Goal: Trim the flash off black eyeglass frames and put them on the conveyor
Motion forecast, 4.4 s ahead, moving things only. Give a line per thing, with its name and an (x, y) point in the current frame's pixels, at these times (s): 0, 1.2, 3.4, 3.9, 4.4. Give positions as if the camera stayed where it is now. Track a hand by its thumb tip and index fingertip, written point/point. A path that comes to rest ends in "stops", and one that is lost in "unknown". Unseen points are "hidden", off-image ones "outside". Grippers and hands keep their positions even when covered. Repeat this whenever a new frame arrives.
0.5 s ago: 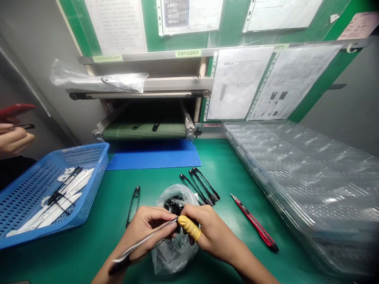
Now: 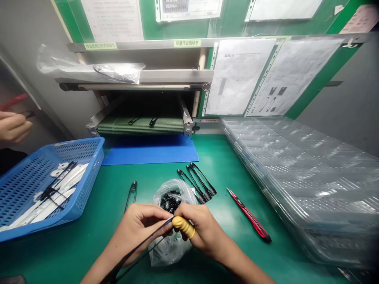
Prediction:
red utility knife: (250, 216) (234, 209) hidden (153, 282) (169, 228)
black plastic eyeglass frame: (142, 248) (128, 247) (123, 275) outside (154, 227)
left hand: (174, 226)/(178, 221) (150, 215)/(154, 234) (164, 247)/(157, 282) (158, 237)/(156, 269) (153, 251)/(159, 239)
right hand: (177, 221)/(179, 231) (238, 213)/(239, 207) unknown

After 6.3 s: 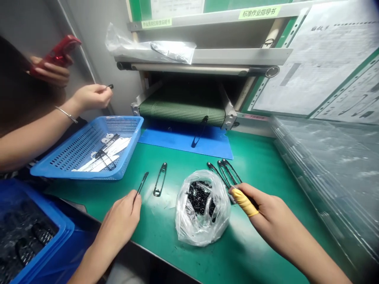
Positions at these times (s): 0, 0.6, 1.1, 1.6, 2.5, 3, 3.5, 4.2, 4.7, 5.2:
red utility knife: hidden (250, 187) (221, 187) (224, 183) (221, 185) (226, 185) (206, 201) (198, 219) (195, 229) (194, 226)
black plastic eyeglass frame: (140, 189) (138, 191) (138, 191) (138, 191) (138, 191) (131, 192) (156, 223) (183, 192) stops
black plastic eyeglass frame: (160, 179) (166, 171) (244, 205) (257, 201) (238, 198) (227, 189) (202, 224) (192, 232) (188, 233) (186, 227)
left hand: (141, 194)/(139, 207) (167, 177)/(164, 187) (219, 192)/(213, 218) (227, 193)/(223, 221) (216, 193)/(214, 218) (127, 205)/(126, 203) (165, 169)/(153, 191) (180, 156)/(183, 177) (183, 157)/(184, 175) (181, 160)/(183, 178)
right hand: (233, 191)/(231, 200) (241, 185)/(236, 183) (206, 160)/(197, 171) (214, 159)/(203, 170) (213, 159)/(203, 171) (217, 153)/(209, 163) (197, 181)/(189, 196) (197, 178)/(191, 193) (197, 183)/(191, 196) (197, 189)/(194, 200)

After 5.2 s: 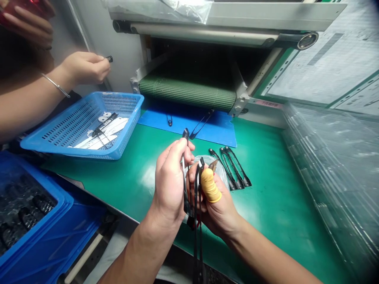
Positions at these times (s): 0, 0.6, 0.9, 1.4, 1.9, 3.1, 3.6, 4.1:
red utility knife: (195, 211) (198, 216) (213, 197) (215, 197) (217, 195) hidden hidden (183, 164)
black plastic eyeglass frame: (185, 174) (185, 175) (199, 192) (203, 192) (201, 190) (156, 161) (153, 164) (150, 171)
black plastic eyeglass frame: (198, 221) (202, 221) (221, 194) (220, 195) (219, 192) hidden hidden (163, 176)
left hand: (185, 141)/(186, 161) (183, 142)/(186, 159) (195, 148)/(197, 172) (203, 146)/(202, 171) (201, 148)/(200, 169) (153, 158)/(155, 160) (149, 160)/(154, 157) (169, 176)/(174, 197)
right hand: (204, 172)/(196, 184) (204, 161)/(195, 179) (225, 144)/(211, 159) (222, 148)/(210, 162) (220, 147)/(209, 161) unknown

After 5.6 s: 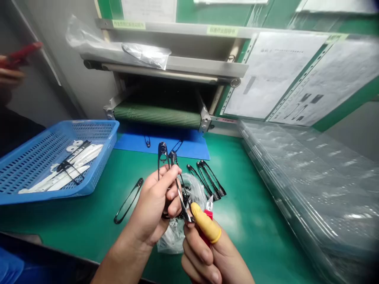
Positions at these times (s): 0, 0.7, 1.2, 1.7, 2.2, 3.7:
red utility knife: (208, 218) (207, 228) (200, 241) (208, 245) (209, 246) (199, 249)
black plastic eyeglass frame: (163, 175) (166, 187) (165, 196) (173, 200) (175, 200) (169, 198)
black plastic eyeglass frame: (181, 188) (194, 184) (182, 198) (189, 199) (189, 200) (183, 198)
left hand: (179, 166)/(180, 175) (164, 170)/(177, 174) (156, 182)/(171, 180) (166, 184)/(179, 185) (168, 183)/(182, 185) (164, 182)/(176, 185)
right hand: (201, 204)/(196, 239) (201, 206)/(193, 220) (193, 220)/(187, 239) (200, 225)/(193, 243) (200, 224)/(191, 241) (194, 221)/(183, 235)

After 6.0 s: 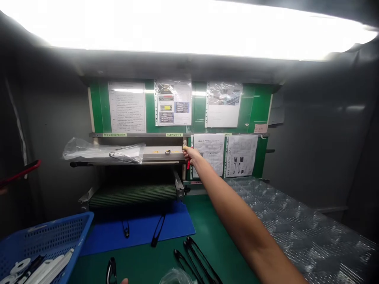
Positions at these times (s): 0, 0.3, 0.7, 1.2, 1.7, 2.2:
red utility knife: (188, 163) (190, 235) outside outside outside outside
black plastic eyeglass frame: (185, 148) (171, 185) outside outside outside outside
right hand: (183, 144)/(181, 147) (177, 187)/(176, 206) outside outside outside outside

